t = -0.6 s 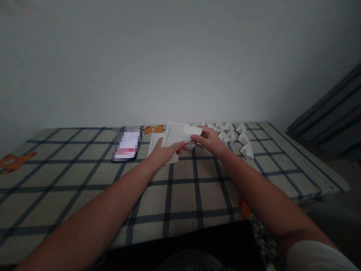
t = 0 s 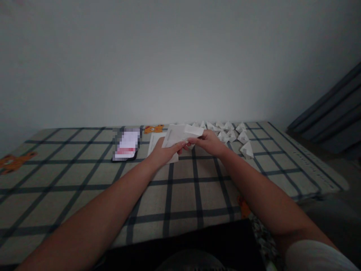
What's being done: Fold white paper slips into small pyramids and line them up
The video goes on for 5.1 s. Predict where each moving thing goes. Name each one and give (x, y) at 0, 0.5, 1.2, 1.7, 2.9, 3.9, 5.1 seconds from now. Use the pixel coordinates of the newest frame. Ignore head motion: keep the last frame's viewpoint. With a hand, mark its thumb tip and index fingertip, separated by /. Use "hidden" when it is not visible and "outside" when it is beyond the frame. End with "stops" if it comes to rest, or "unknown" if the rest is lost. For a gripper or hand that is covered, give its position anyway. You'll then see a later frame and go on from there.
white paper slip: (182, 135) (180, 132) (184, 128) (190, 139) (181, 145) (181, 144) (188, 150)
left hand: (185, 142)/(185, 146) (183, 142)/(182, 146) (176, 131)/(180, 140) (184, 140)/(182, 149) (176, 134)/(178, 135) (183, 140)/(182, 131) (188, 149)/(184, 130)
right hand: (189, 141)/(189, 146) (194, 131)/(192, 146) (192, 138)/(196, 144) (194, 133)/(191, 129) (192, 140)/(181, 135) (191, 141)/(181, 135) (188, 139)/(188, 142)

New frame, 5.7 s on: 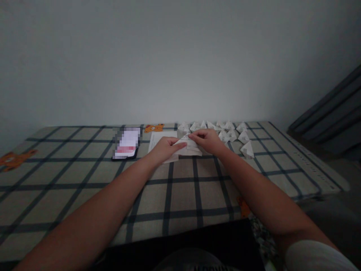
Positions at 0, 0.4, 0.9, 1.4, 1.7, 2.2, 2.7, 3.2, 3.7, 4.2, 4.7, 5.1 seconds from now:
left hand: (187, 144)/(186, 147) (187, 145)/(185, 148) (187, 146)/(184, 151) (188, 149)/(184, 151) (189, 151)/(186, 153) (187, 147)/(184, 148) (187, 144)/(184, 148) (185, 142)/(181, 146) (183, 140)/(180, 142) (182, 140)/(180, 141) (185, 144)/(183, 140) (184, 140)/(182, 138)
right hand: (190, 136)/(190, 141) (189, 138)/(189, 141) (188, 140)/(193, 145) (189, 139)/(190, 143) (190, 138)/(194, 142) (189, 139)/(191, 143) (189, 139)/(191, 143) (189, 139)/(189, 142) (189, 138)/(189, 141) (190, 138)/(188, 139) (191, 136)/(187, 133) (192, 136)/(187, 133)

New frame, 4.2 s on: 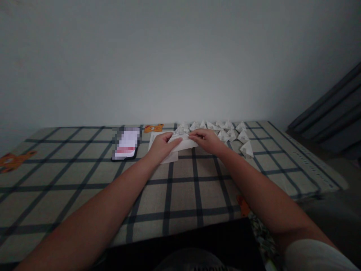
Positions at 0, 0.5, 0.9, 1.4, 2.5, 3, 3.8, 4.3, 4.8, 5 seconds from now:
white paper slip: (184, 143) (184, 147) (183, 146) (178, 144) (181, 143) (182, 146) (186, 153) (188, 151) (187, 142) (187, 142)
left hand: (182, 140)/(180, 141) (185, 144)/(183, 140) (184, 140)/(182, 138) (182, 139)/(182, 141) (185, 143)/(183, 142) (184, 139)/(181, 145) (187, 151)/(183, 153) (188, 151)/(185, 154) (184, 142)/(181, 149) (186, 144)/(180, 151)
right hand: (190, 138)/(188, 139) (190, 136)/(187, 133) (191, 136)/(187, 133) (189, 146)/(184, 144) (190, 144)/(193, 146) (189, 140)/(188, 140) (189, 138)/(186, 133) (190, 135)/(191, 142) (187, 140)/(191, 144) (186, 140)/(193, 144)

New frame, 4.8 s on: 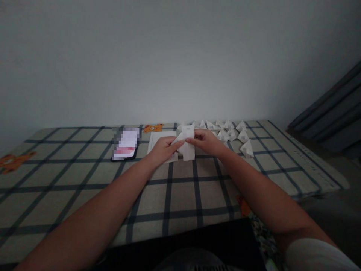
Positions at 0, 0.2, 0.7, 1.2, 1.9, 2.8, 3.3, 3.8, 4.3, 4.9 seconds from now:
white paper slip: (187, 142) (187, 142) (184, 136) (180, 138) (177, 135) (178, 136) (181, 134) (181, 134) (179, 131) (181, 129)
left hand: (184, 142)/(181, 149) (185, 144)/(180, 151) (183, 140)/(182, 143) (183, 140)/(182, 141) (179, 135)/(178, 134) (183, 138)/(181, 135) (170, 127)/(169, 132) (178, 136)/(176, 138) (178, 133)/(177, 134) (171, 129)/(170, 126)
right hand: (187, 140)/(191, 144) (186, 140)/(193, 143) (186, 141)/(191, 145) (184, 145)/(195, 148) (185, 143)/(194, 148) (187, 143)/(196, 147) (190, 140)/(197, 144) (189, 139)/(195, 144) (192, 133)/(193, 139) (194, 129)/(192, 131)

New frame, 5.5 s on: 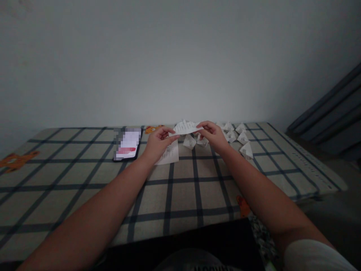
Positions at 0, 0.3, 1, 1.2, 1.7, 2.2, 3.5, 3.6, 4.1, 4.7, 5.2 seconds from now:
white paper slip: (186, 128) (185, 128) (184, 139) (184, 142) (186, 146) (183, 138) (178, 138) (176, 136) (175, 138) (175, 135) (184, 137)
left hand: (179, 138)/(175, 133) (179, 137)/(177, 135) (185, 142)/(184, 134) (185, 145)/(181, 145) (188, 149)/(187, 149) (186, 142)/(187, 139) (183, 140)/(181, 141) (181, 137)/(179, 138) (171, 129)/(170, 130) (168, 126)/(170, 129) (184, 140)/(182, 137)
right hand: (198, 131)/(198, 128) (199, 129)/(198, 130) (194, 134)/(197, 136) (192, 136)/(194, 136) (193, 135)/(195, 118) (188, 140)/(186, 140) (185, 145)/(184, 146) (186, 145)/(185, 146) (187, 145)/(185, 146) (187, 141)/(183, 140) (188, 140)/(188, 142)

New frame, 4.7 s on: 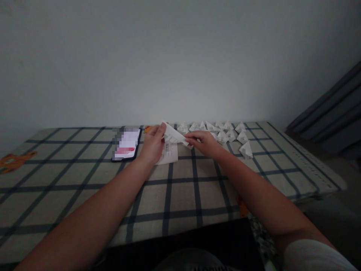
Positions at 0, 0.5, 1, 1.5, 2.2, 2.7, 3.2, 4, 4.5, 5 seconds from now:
white paper slip: (174, 135) (183, 137) (183, 138) (183, 139) (187, 139) (186, 138) (186, 141) (183, 139) stops
left hand: (167, 126)/(169, 129) (183, 140)/(181, 137) (183, 139)/(182, 129) (185, 140)/(185, 129) (186, 146)/(187, 130) (185, 147)/(186, 131) (180, 134)/(183, 135) (179, 134)/(180, 131) (178, 135)/(179, 133) (180, 137)/(179, 139)
right hand: (187, 141)/(182, 139) (188, 140)/(187, 142) (186, 144)/(185, 141) (186, 145)/(184, 140) (190, 141)/(184, 134) (191, 139)/(184, 133) (193, 143)/(180, 136) (193, 138)/(186, 130) (186, 141)/(186, 140) (186, 140)/(185, 141)

